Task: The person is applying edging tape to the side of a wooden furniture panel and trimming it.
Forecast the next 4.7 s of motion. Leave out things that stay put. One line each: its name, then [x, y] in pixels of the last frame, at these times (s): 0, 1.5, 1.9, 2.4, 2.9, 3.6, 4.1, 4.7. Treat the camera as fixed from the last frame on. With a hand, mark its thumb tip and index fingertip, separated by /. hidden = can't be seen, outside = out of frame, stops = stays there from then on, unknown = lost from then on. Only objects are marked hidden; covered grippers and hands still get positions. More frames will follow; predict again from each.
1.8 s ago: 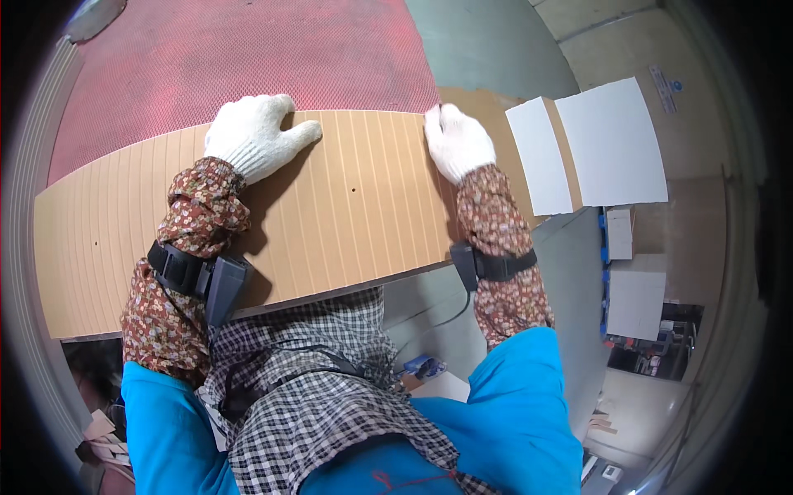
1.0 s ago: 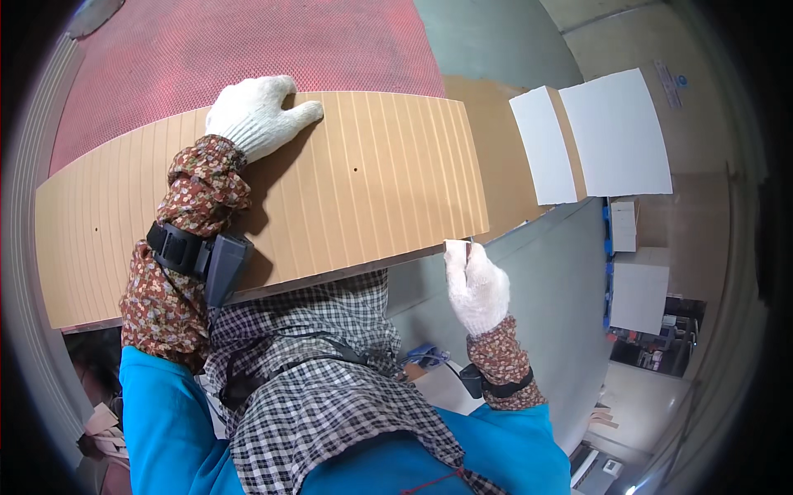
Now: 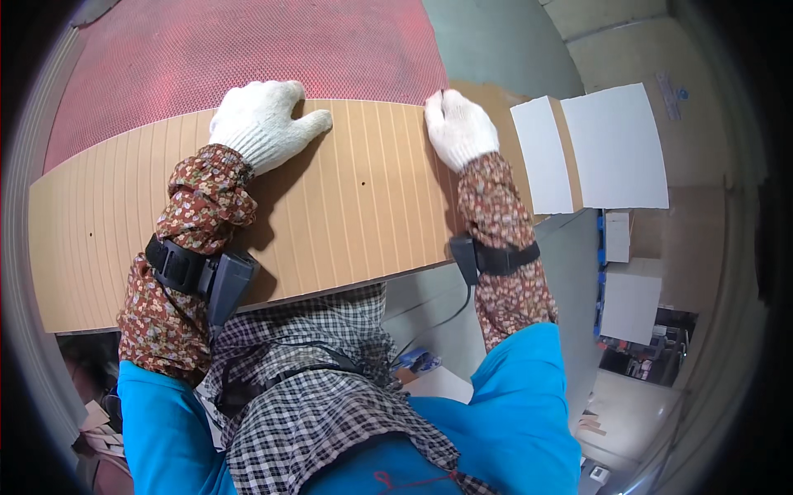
grooved tan wooden panel: [270, 203] [379, 233] [400, 197] [365, 190] [297, 202] [267, 211] [259, 203] [261, 192]
small white sanding block: [436, 98] [583, 226] [581, 209] [577, 208] [563, 215] [465, 278] [443, 276] [421, 120]
left hand: [322, 118]/[286, 113] [438, 136]/[384, 110] [449, 106]/[395, 85] [424, 96]/[367, 88] [377, 105]/[318, 101] [326, 118]/[283, 118] [317, 112]/[279, 115] [312, 104]/[277, 108]
right hand: [433, 97]/[443, 113] [587, 224]/[577, 226] [585, 205]/[572, 207] [580, 204]/[568, 206] [568, 214]/[560, 214] [459, 288]/[461, 270] [440, 282]/[445, 276] [419, 125]/[428, 140]

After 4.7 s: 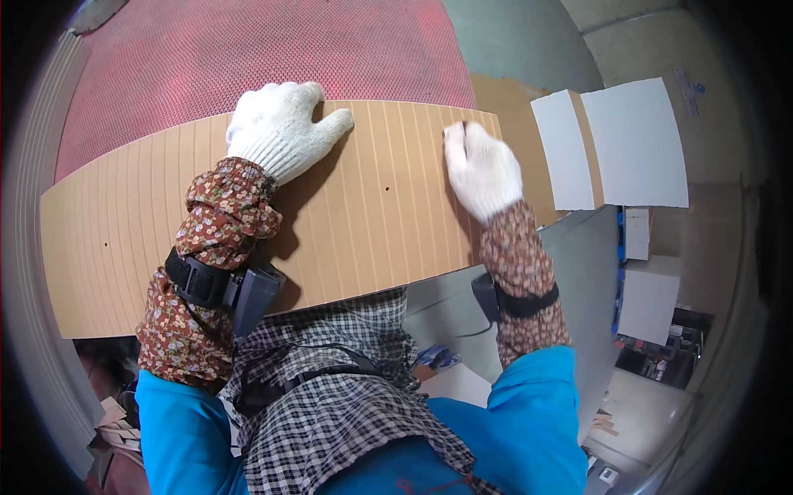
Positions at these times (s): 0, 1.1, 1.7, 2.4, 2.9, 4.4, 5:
grooved tan wooden panel: [290, 205] [286, 225] [288, 220] [274, 219] [277, 227] [258, 224] [253, 226]
small white sanding block: [455, 129] [468, 309] [456, 294] [414, 88] [444, 267] [390, 88] [395, 322]
left hand: [343, 113]/[303, 116] [341, 137]/[303, 131] [338, 132]/[302, 126] [323, 125]/[286, 131] [323, 136]/[285, 141] [309, 129]/[277, 137] [299, 137]/[267, 145]
right hand: [453, 135]/[461, 148] [462, 314]/[464, 311] [450, 301]/[452, 288] [402, 90]/[419, 98] [436, 268]/[444, 265] [386, 90]/[402, 101] [400, 322]/[410, 325]

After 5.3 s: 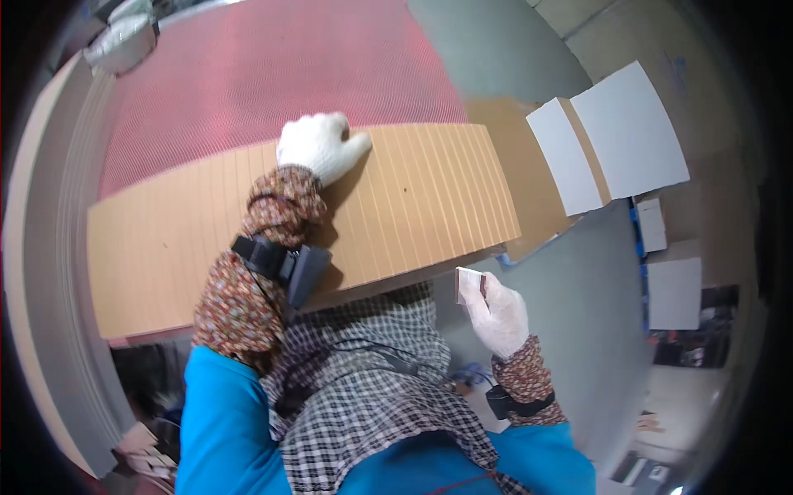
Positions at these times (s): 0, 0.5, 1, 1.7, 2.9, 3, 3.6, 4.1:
grooved tan wooden panel: [312, 213] [345, 213] [345, 213] [349, 218] [384, 194] [384, 195] [361, 181] [343, 190]
small white sanding block: [470, 282] [493, 298] [452, 335] [526, 261] [511, 242] [510, 242] [466, 161] [446, 108]
left hand: [364, 134]/[338, 135] [492, 301]/[481, 271] [442, 341]/[443, 325] [125, 292]/[93, 297] [307, 121]/[266, 91] [325, 110]/[285, 81] [345, 131]/[314, 127] [342, 133]/[306, 134]
right hand: [464, 286]/[465, 282] [488, 310]/[490, 293] [448, 347]/[450, 334] [529, 266]/[531, 269] [508, 247]/[516, 250] [506, 247]/[514, 250] [466, 163]/[475, 172] [440, 116]/[451, 117]

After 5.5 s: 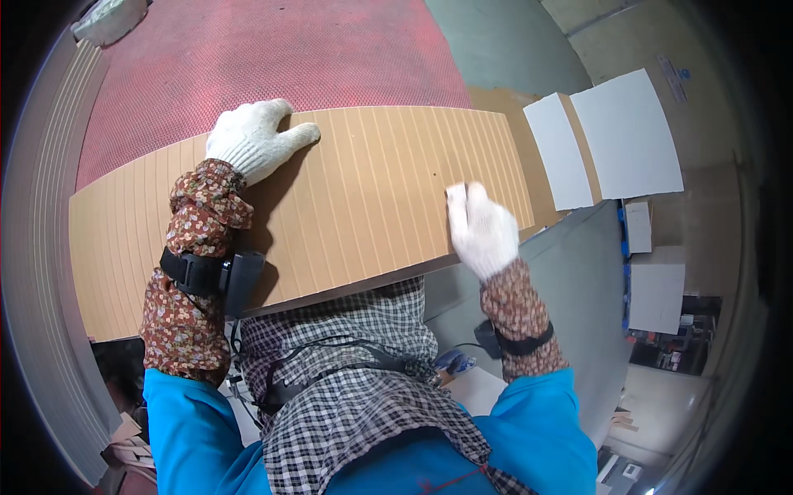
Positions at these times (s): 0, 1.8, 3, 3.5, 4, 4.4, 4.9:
grooved tan wooden panel: [316, 203] [301, 212] [280, 228] [296, 227] [277, 218] [266, 217] [273, 225]
small white sanding block: [456, 193] [448, 254] [435, 263] [438, 282] [407, 185] [384, 90] [413, 234]
left hand: [316, 128]/[280, 119] [307, 139]/[271, 128] [291, 148]/[259, 151] [307, 150]/[273, 146] [292, 142]/[260, 144] [286, 142]/[254, 145] [288, 147]/[255, 147]
right hand: [455, 199]/[457, 199] [446, 263]/[447, 251] [427, 270]/[439, 268] [433, 291]/[436, 275] [404, 189]/[414, 193] [379, 93]/[392, 96] [413, 245]/[415, 237]

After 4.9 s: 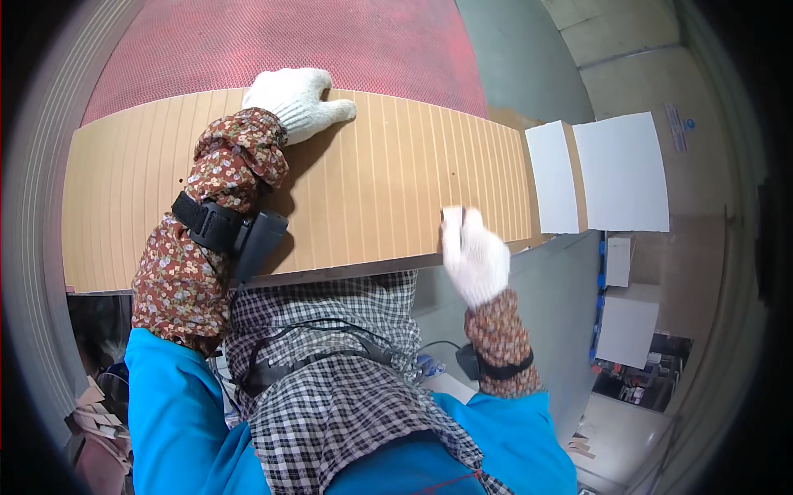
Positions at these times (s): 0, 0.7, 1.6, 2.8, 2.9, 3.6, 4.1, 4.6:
grooved tan wooden panel: [328, 178] [335, 181] [332, 179] [323, 181] [324, 184] [321, 178] [306, 176] [312, 178]
small white sanding block: [452, 215] [448, 266] [445, 258] [439, 246] [424, 282] [424, 244] [404, 86] [413, 177]
left hand: [351, 108]/[311, 103] [358, 111]/[318, 105] [353, 108]/[315, 104] [342, 109]/[303, 106] [344, 114]/[305, 111] [341, 107]/[305, 103] [330, 106]/[298, 105] [332, 110]/[297, 106]
right hand: [452, 225]/[453, 219] [443, 270]/[446, 266] [439, 269]/[444, 251] [434, 256]/[438, 251] [422, 288]/[428, 282] [419, 254]/[425, 240] [402, 95]/[409, 92] [413, 191]/[419, 180]

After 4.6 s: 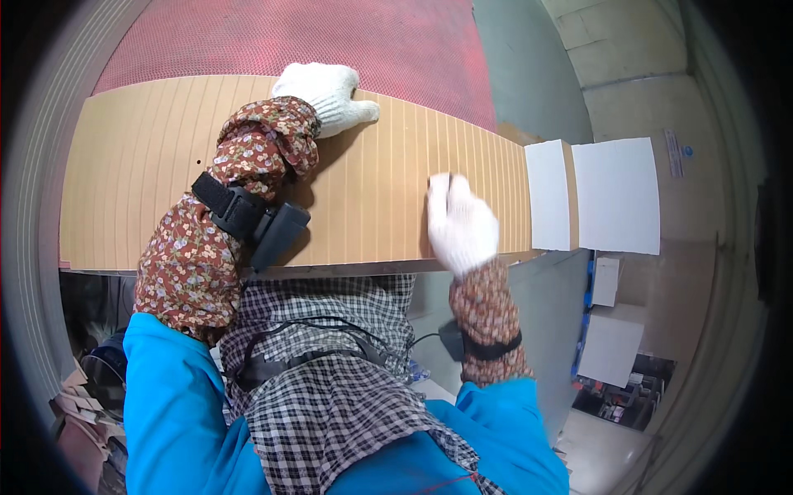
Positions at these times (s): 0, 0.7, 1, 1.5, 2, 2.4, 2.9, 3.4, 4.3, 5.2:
small white sanding block: [439, 182] [431, 271] [426, 241] [418, 82] [424, 205] [416, 283] [406, 243] [405, 82] [405, 290] [392, 114]
left hand: [371, 109]/[333, 101] [376, 113]/[338, 105] [365, 114]/[337, 100] [363, 105]/[331, 97] [366, 114]/[332, 104] [365, 116]/[330, 105] [355, 102]/[327, 97] [349, 96]/[328, 97] [356, 101]/[333, 97] [349, 102]/[328, 100]
right hand: [439, 195]/[443, 186] [426, 279]/[432, 259] [423, 248]/[427, 243] [414, 89]/[423, 90] [424, 219]/[428, 204] [410, 285]/[417, 285] [403, 252]/[408, 240] [401, 90]/[410, 94] [396, 295]/[403, 297] [383, 127]/[397, 126]

